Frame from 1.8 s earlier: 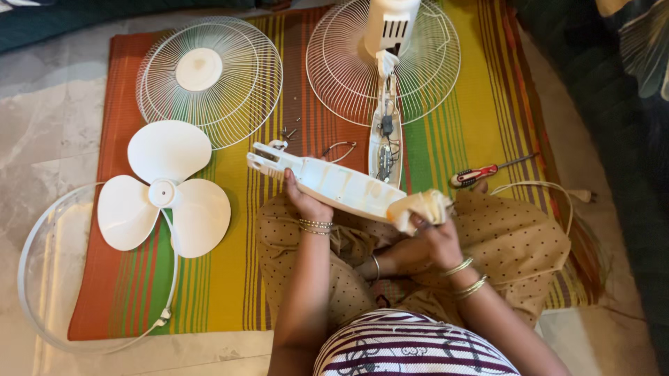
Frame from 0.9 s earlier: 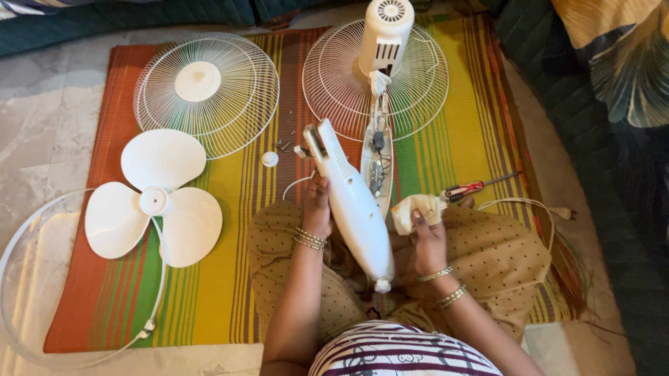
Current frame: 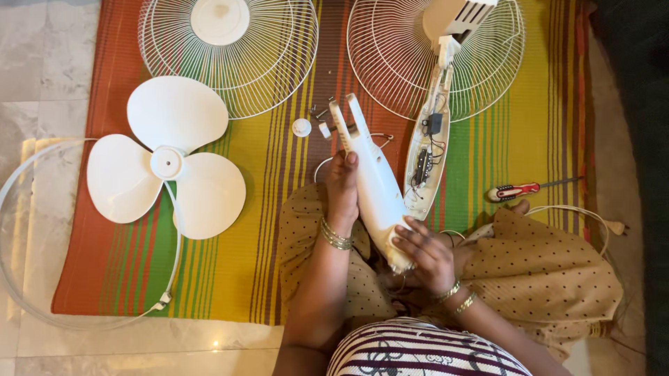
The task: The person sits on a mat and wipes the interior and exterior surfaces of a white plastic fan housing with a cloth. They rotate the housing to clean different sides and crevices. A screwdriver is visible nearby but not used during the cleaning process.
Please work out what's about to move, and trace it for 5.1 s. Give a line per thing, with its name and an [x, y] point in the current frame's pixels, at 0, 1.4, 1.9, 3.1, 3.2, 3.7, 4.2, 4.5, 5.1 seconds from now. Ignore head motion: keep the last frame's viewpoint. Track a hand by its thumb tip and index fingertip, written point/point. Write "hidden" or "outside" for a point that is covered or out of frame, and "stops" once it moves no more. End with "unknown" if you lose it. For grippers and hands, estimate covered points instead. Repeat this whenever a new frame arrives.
white plastic fan housing cover: [374, 188] [382, 204] [419, 233] [573, 269] [543, 246] [409, 171] [377, 137] [362, 163] [359, 164]
crumpled cream cloth: [398, 254] [460, 261] [488, 279] [469, 237] [454, 223] [458, 160] [470, 182] [452, 172] [417, 201]
left hand: [353, 156]/[360, 151] [360, 167]/[366, 157] [314, 236]/[337, 193] [467, 264]/[486, 199] [441, 246]/[458, 187] [321, 154]/[343, 127] [302, 134]/[314, 120] [290, 138]/[308, 124] [309, 130]/[342, 107]
right hand: [400, 244]/[394, 236] [461, 271]/[465, 253] [499, 281]/[503, 263] [489, 228]/[479, 216] [487, 205]/[474, 194] [458, 164]/[438, 161] [500, 173]/[463, 157] [466, 185]/[434, 164] [403, 219]/[397, 201]

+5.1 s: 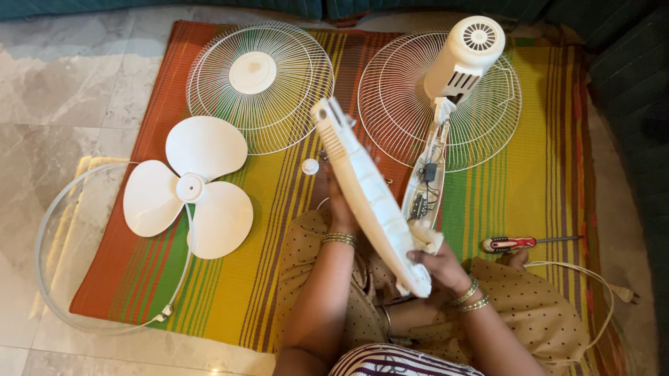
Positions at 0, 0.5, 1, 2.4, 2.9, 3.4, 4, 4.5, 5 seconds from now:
white plastic fan housing cover: [371, 198] [388, 168] [418, 167] [411, 178] [331, 170] [361, 187] [444, 228] [477, 227] [419, 242]
crumpled cream cloth: [425, 239] [463, 216] [410, 232] [403, 238] [457, 218] [440, 235] [474, 233] [493, 233] [467, 224]
left hand: [327, 164]/[359, 147] [392, 194]/[386, 166] [412, 200]/[403, 164] [403, 217]/[396, 175] [334, 197]/[345, 170] [374, 206]/[370, 185] [456, 259]/[452, 240] [485, 273]/[491, 260] [416, 208]/[427, 198]
right hand: [411, 255]/[407, 237] [450, 220]/[461, 203] [411, 231]/[413, 214] [399, 243]/[399, 227] [461, 220]/[455, 205] [452, 222]/[432, 219] [477, 215]/[473, 201] [485, 222]/[484, 223] [468, 216]/[473, 207]

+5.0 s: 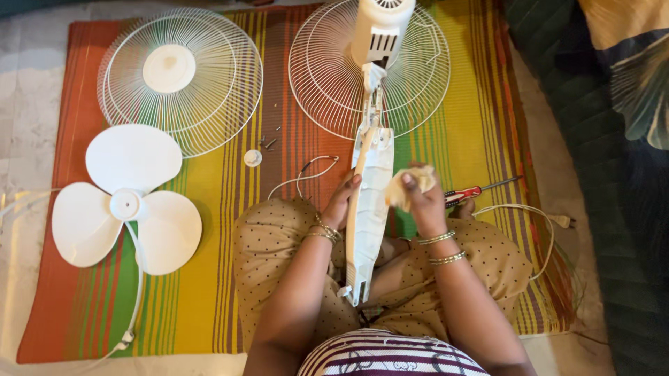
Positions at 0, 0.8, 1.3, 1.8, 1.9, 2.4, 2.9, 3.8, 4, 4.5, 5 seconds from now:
white plastic fan housing cover: [369, 211] [364, 215] [362, 211] [360, 201] [361, 199] [358, 198] [367, 204] [374, 209] [375, 209] [384, 215] [389, 220]
crumpled cream cloth: [409, 185] [376, 204] [401, 194] [362, 225] [362, 226] [385, 218] [368, 206] [378, 195] [384, 206] [394, 192] [406, 213]
left hand: [358, 179]/[371, 166] [367, 182]/[372, 170] [354, 178]/[360, 165] [341, 183]/[355, 163] [342, 182]/[355, 163] [334, 179]/[354, 162] [348, 184]/[362, 164] [356, 197]/[375, 167] [357, 198]/[375, 170] [369, 207]/[388, 176] [373, 223]/[395, 182]
right hand: [407, 177]/[412, 167] [371, 210]/[370, 202] [407, 195]/[399, 188] [363, 227]/[364, 210] [368, 224]/[363, 210] [381, 217]/[378, 207] [376, 210]/[364, 196] [373, 205]/[375, 186] [374, 207]/[380, 193] [389, 194]/[390, 176] [396, 208]/[403, 195]

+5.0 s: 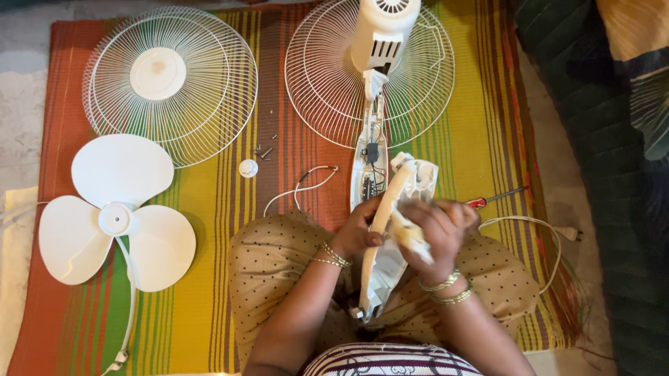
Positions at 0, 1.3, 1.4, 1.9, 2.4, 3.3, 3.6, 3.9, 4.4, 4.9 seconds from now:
white plastic fan housing cover: [391, 237] [380, 238] [380, 238] [380, 236] [369, 225] [358, 229] [354, 229] stops
crumpled cream cloth: [410, 234] [412, 255] [413, 255] [410, 250] [407, 203] hidden hidden hidden hidden hidden
left hand: [375, 242]/[397, 196] [362, 249]/[395, 214] [362, 244]/[391, 206] [359, 238]/[386, 199] [344, 205]/[363, 180] [356, 185]/[351, 176] [353, 182]/[347, 174] [353, 183]/[345, 176] [348, 180]/[344, 177] [340, 178]/[342, 176]
right hand: [400, 229]/[406, 215] [421, 266]/[391, 210] [422, 267]/[394, 210] [415, 265]/[414, 202] [399, 205]/[398, 187] [359, 235]/[372, 198] [358, 240]/[373, 197] stops

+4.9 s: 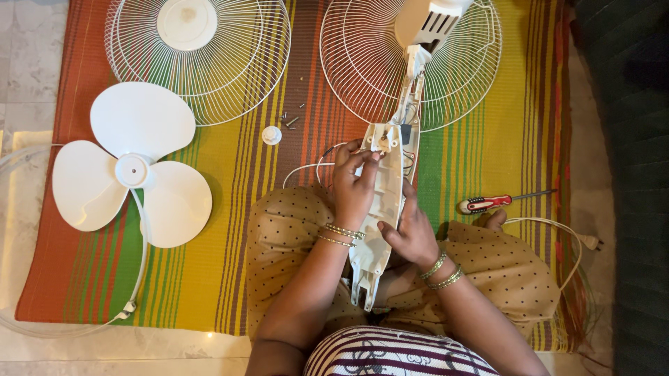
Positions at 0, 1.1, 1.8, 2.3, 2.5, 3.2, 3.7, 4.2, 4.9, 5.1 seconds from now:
white plastic fan housing cover: [378, 211] [375, 211] [376, 213] [375, 213] [375, 213] [386, 216] [391, 218] [393, 211] [408, 215] [408, 215]
left hand: [377, 157]/[377, 155] [375, 160]/[369, 162] [381, 160]/[369, 164] [380, 160]/[369, 165] [382, 162]/[372, 165] [400, 179]/[392, 149] [401, 181]/[398, 152] [394, 175]/[392, 132] [411, 191]/[408, 141] [408, 192]/[408, 143]
right hand: [381, 225]/[405, 178] [378, 229]/[398, 181] [383, 225]/[396, 183] [382, 226]/[395, 183] [383, 226]/[395, 183] [395, 217]/[395, 185] [400, 212]/[391, 195] [404, 212]/[392, 200] [441, 193]/[402, 181] [442, 193]/[403, 180]

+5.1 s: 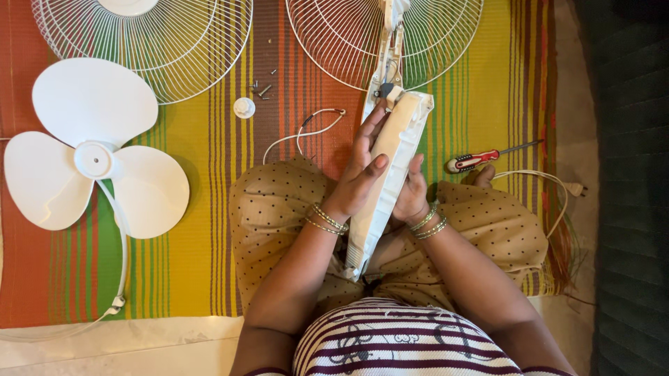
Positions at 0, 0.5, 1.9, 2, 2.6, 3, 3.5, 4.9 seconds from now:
white plastic fan housing cover: [388, 184] [384, 184] [385, 186] [386, 185] [384, 188] [383, 196] stops
left hand: [384, 160]/[382, 105] [393, 157]/[383, 112] [381, 174]/[388, 116] [383, 174]/[391, 118] [389, 171]/[389, 116] [403, 182]/[397, 123] [394, 177]/[391, 123] [402, 176]/[397, 125]
right hand: [422, 157]/[382, 147] [416, 158]/[376, 151] [397, 153]/[404, 136] [398, 151]/[406, 136] [405, 163]/[427, 157] [402, 162]/[407, 146] [406, 152]/[415, 146] [408, 142]/[420, 143]

